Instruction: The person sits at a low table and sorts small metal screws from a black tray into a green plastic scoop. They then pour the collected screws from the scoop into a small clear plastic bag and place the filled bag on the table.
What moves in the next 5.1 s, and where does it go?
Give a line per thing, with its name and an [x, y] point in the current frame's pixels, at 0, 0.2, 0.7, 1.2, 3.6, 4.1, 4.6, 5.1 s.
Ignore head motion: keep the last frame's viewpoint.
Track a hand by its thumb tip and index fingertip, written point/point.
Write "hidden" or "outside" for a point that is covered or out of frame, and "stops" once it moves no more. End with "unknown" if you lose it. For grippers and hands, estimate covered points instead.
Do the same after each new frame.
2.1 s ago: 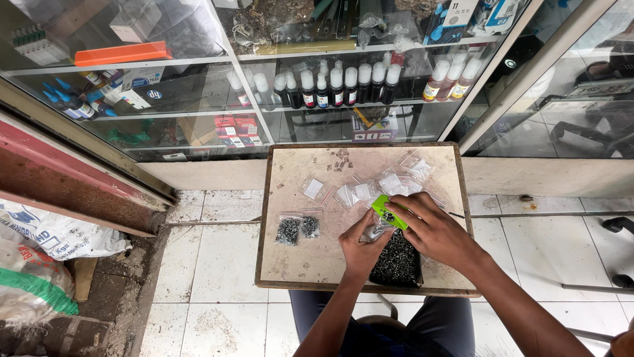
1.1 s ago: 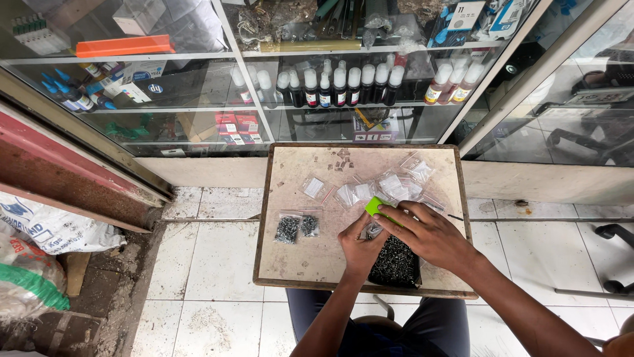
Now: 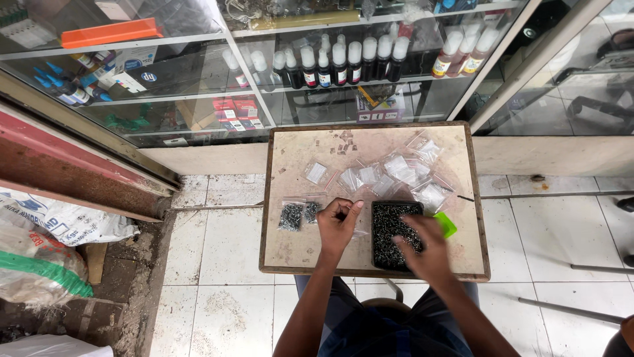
small clear plastic bag: [351, 228] [362, 238] [359, 253] [360, 249] [289, 213] stops
small clear plastic bag: [316, 173] [316, 173] [316, 173] [316, 173] [316, 173] [316, 173] [316, 173] [353, 190]
left hand: [361, 203]/[354, 211] [368, 212]/[361, 220] [356, 250]/[355, 249] [350, 249]/[351, 249] unknown
right hand: [395, 238]/[403, 219] [365, 241]/[360, 239] [370, 249]/[368, 246] [370, 242]/[367, 243] [381, 243]/[377, 235] [405, 249]/[398, 243] [415, 246]/[409, 240] [413, 246]/[408, 237]

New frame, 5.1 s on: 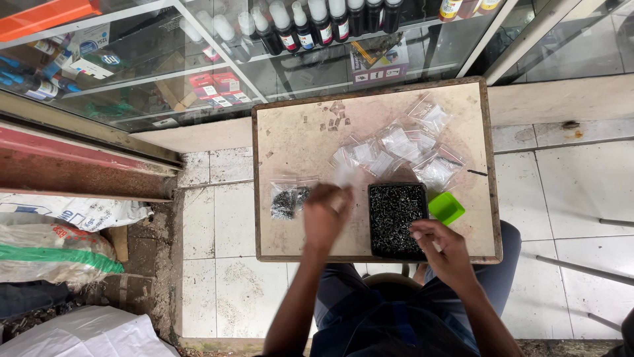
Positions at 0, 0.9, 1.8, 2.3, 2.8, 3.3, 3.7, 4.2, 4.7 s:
small clear plastic bag: [344, 178] [380, 243] [368, 257] [353, 230] stops
left hand: [348, 190]/[348, 191] [393, 255]/[393, 254] [373, 257]/[371, 244] [364, 234]/[349, 219] [365, 234]/[350, 220] stops
right hand: [415, 234]/[409, 223] [393, 247]/[390, 243] [392, 257]/[392, 242] [402, 241]/[395, 229] [418, 214]/[405, 205] [417, 235]/[400, 219] [416, 236]/[400, 218] [416, 237]/[398, 220] [408, 225]/[399, 218]

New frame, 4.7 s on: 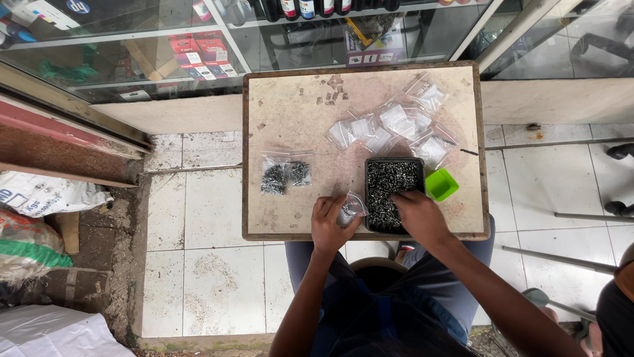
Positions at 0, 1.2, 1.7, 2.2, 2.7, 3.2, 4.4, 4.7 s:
green plastic scoop: [441, 184] [438, 184] [438, 183] [442, 185] [369, 206] [350, 190] [345, 196] [346, 194]
small clear plastic bag: [351, 209] [345, 208] [337, 205] [337, 205] [337, 205] hidden hidden hidden
right hand: [400, 204]/[391, 197] [449, 167]/[449, 190] [449, 181]/[465, 200] [458, 189]/[466, 202] [387, 198]/[397, 215] [371, 181]/[359, 185] [347, 179]/[342, 182] [350, 174]/[345, 179]

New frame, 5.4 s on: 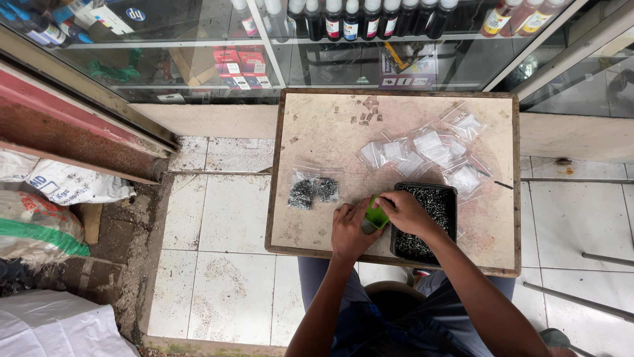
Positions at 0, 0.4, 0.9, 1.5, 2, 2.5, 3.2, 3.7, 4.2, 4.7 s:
right hand: [381, 196]/[374, 200] [398, 200]/[387, 204] [387, 202]/[376, 205] [385, 201]/[375, 205] [379, 198]/[370, 200] [379, 196]/[372, 197] [378, 199]/[372, 200] [378, 199]/[374, 198] [378, 202]/[372, 194] [371, 209]/[378, 205]

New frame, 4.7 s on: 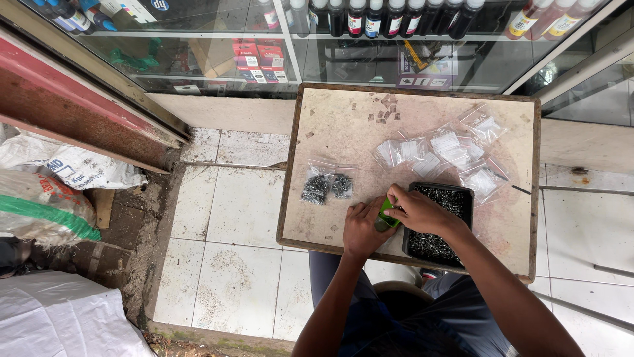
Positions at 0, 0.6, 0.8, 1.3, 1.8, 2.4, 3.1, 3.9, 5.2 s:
right hand: [385, 208]/[392, 204] [382, 207]/[393, 208] [383, 207]/[394, 208] [386, 204]/[394, 202] [398, 201]/[391, 206] [396, 198]/[389, 198] [387, 196]/[382, 199] [388, 203]/[383, 195] [388, 206]/[393, 198]

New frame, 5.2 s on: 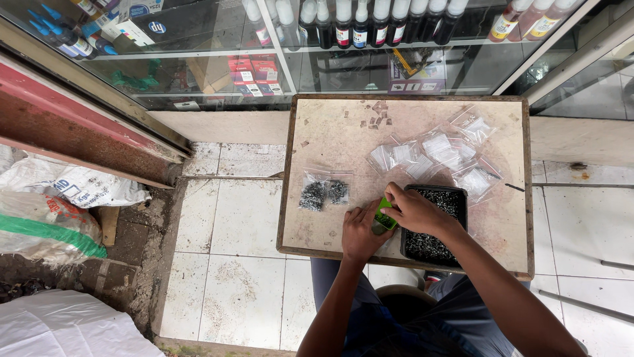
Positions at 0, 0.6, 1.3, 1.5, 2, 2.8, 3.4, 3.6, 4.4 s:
right hand: [384, 209]/[388, 202] [393, 202]/[389, 198] [392, 206]/[387, 202] [397, 198]/[391, 195] [435, 183]/[429, 178] [405, 206]/[398, 211] [399, 204]/[391, 200] [390, 203]/[385, 202] [385, 206]/[395, 205]

